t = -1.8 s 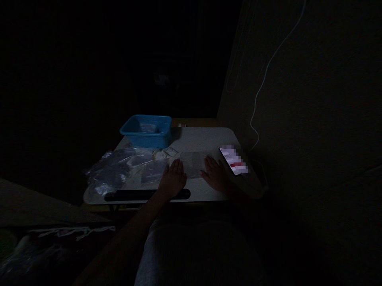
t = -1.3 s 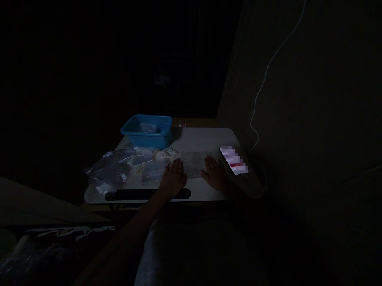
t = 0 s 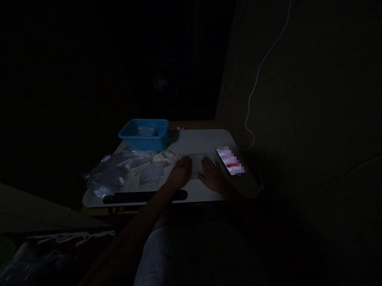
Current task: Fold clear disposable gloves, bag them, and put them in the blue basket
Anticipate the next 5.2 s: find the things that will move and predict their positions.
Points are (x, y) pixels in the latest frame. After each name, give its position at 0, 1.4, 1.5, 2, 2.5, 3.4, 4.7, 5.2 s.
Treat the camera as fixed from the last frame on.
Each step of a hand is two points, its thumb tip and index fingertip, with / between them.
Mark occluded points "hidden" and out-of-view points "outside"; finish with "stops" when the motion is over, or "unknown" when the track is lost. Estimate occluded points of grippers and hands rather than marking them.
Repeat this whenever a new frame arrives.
left hand: (190, 168)/(191, 159) (190, 170)/(183, 158) stops
right hand: (196, 173)/(200, 161) (200, 167)/(203, 156) (195, 168)/(195, 158) (195, 167)/(199, 157) unknown

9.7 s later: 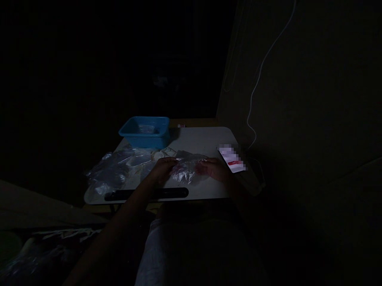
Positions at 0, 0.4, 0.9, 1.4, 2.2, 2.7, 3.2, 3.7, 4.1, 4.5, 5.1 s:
left hand: (179, 161)/(177, 162) (177, 163)/(176, 162) (176, 163)/(175, 162) (176, 164)/(175, 164) (179, 168)/(178, 161) (181, 167)/(183, 158) (184, 171)/(185, 162) (184, 171)/(182, 160) (184, 171)/(179, 160) (184, 171)/(177, 160) (182, 173)/(178, 160)
right hand: (200, 161)/(198, 162) (200, 161)/(197, 163) (203, 161)/(199, 159) (204, 162)/(200, 159) (204, 162)/(205, 149) unknown

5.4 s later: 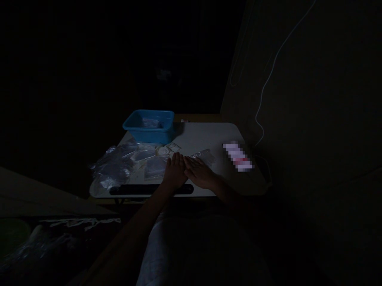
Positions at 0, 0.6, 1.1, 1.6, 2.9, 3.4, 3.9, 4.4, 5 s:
clear disposable plastic glove: (198, 157) (191, 161) (194, 162) (193, 161) (196, 161) (197, 161) (197, 159) (199, 161) (195, 145)
left hand: (186, 169)/(182, 156) (187, 167)/(181, 155) (188, 166)/(181, 155) (188, 167)/(181, 155) (188, 166)/(181, 155) (188, 166)/(181, 155) (188, 164)/(185, 156) (195, 155)/(193, 157) (192, 144)/(190, 142)
right hand: (184, 171)/(182, 160) (189, 167)/(189, 155) (197, 163)/(197, 152) (197, 161)/(199, 151) (197, 145)/(200, 151) unknown

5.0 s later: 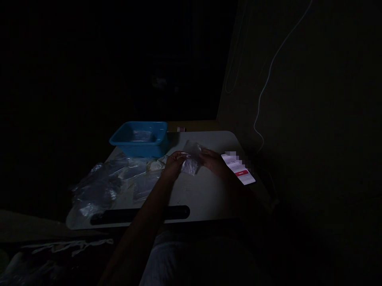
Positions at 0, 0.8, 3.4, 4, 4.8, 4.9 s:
clear disposable plastic glove: (192, 158) (196, 163) (196, 166) (197, 164) stops
left hand: (188, 157)/(185, 155) (190, 162)/(191, 160) (186, 163)/(189, 163) (187, 162)/(191, 156) (193, 166)/(190, 157) (193, 167)/(190, 157)
right hand: (200, 154)/(197, 150) (198, 158)/(198, 160) (202, 155)/(199, 158) (205, 159)/(202, 150) (208, 156)/(204, 150) (209, 155)/(204, 149)

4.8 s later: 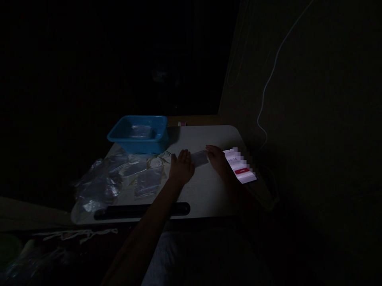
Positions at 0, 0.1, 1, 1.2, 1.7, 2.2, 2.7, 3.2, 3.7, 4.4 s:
right hand: (209, 152)/(205, 146) (210, 152)/(205, 145) (193, 163)/(194, 152) (194, 162)/(197, 150) (201, 156)/(205, 145) (192, 165)/(192, 154) (194, 162)/(198, 151) (197, 159)/(202, 148) (204, 162)/(199, 152) (204, 161)/(198, 155)

